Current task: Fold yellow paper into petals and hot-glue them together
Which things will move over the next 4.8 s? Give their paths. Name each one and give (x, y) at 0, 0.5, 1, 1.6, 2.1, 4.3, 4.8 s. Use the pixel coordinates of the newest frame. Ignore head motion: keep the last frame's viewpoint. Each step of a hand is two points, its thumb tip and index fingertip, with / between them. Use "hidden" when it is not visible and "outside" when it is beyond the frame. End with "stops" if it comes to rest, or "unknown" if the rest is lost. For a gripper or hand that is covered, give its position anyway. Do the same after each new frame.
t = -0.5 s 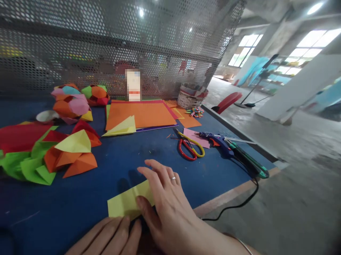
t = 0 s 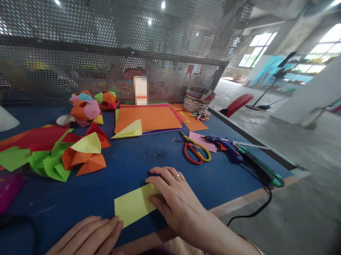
small yellow paper square: (137, 204) (137, 207) (133, 138) (128, 153) (125, 164) (134, 180) (135, 179)
right hand: (154, 195)/(145, 184) (154, 193)/(150, 191) (152, 145)/(149, 147) (144, 162)/(137, 164) (140, 170)/(135, 173) (146, 183)/(149, 183) (144, 185)/(149, 182)

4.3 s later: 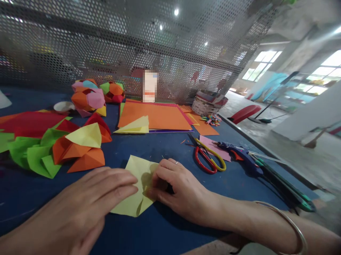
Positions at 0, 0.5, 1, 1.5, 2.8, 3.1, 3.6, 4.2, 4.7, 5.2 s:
small yellow paper square: (138, 184) (140, 184) (142, 191) (142, 190) (141, 190) (141, 190) (142, 189) (143, 189) (141, 188) (141, 190)
left hand: (102, 211)/(140, 196) (113, 194)/(128, 204) (142, 198)/(141, 209) (131, 212)/(143, 210) (130, 229)/(145, 221) (132, 235)/(151, 218) (142, 249)/(149, 221) (138, 245)/(149, 220) (137, 250)/(146, 221) (120, 226)/(130, 210)
right hand: (152, 190)/(156, 190) (149, 192)/(156, 189) (148, 196)/(154, 192) (148, 195)/(156, 192) (147, 195)/(156, 193) (148, 195)/(155, 193) (145, 210)/(154, 189) (166, 184)/(158, 179) (165, 203)/(139, 203) (165, 204)/(140, 204)

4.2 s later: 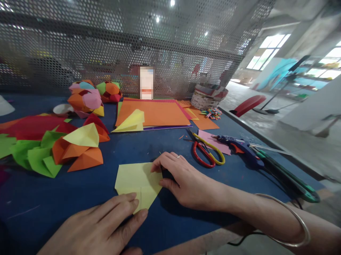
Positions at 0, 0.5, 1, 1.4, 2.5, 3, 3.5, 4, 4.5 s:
small yellow paper square: (139, 185) (137, 184) (137, 187) (137, 186) (138, 185) (138, 184) (140, 185) (144, 183) (148, 176)
left hand: (134, 238)/(145, 214) (133, 242)/(142, 216) (117, 220)/(127, 206) (122, 225)/(128, 209) (120, 224)/(132, 208) (134, 251)/(145, 225) (130, 243)/(145, 219) (132, 245)/(145, 216) (130, 244)/(143, 215)
right hand: (163, 180)/(154, 175) (161, 198)/(136, 199) (162, 199)/(137, 199) (162, 199)/(137, 198) (161, 199)/(138, 200) (160, 198)/(137, 200) (158, 165)/(153, 160) (172, 172)/(150, 173) (165, 172)/(162, 178)

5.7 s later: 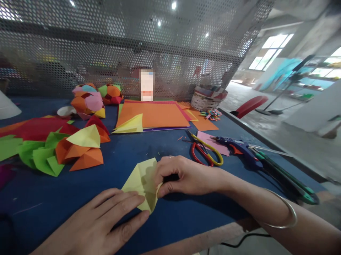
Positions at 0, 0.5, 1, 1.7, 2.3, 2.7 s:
left hand: (133, 248)/(151, 219) (134, 250)/(151, 219) outside/(156, 211) (138, 254)/(158, 220) (132, 243)/(158, 231) (129, 244)/(153, 240)
right hand: (155, 199)/(159, 196) (146, 194)/(154, 186) (146, 194)/(155, 186) (153, 186)/(152, 171) (153, 198)/(151, 171) (152, 198)/(151, 171)

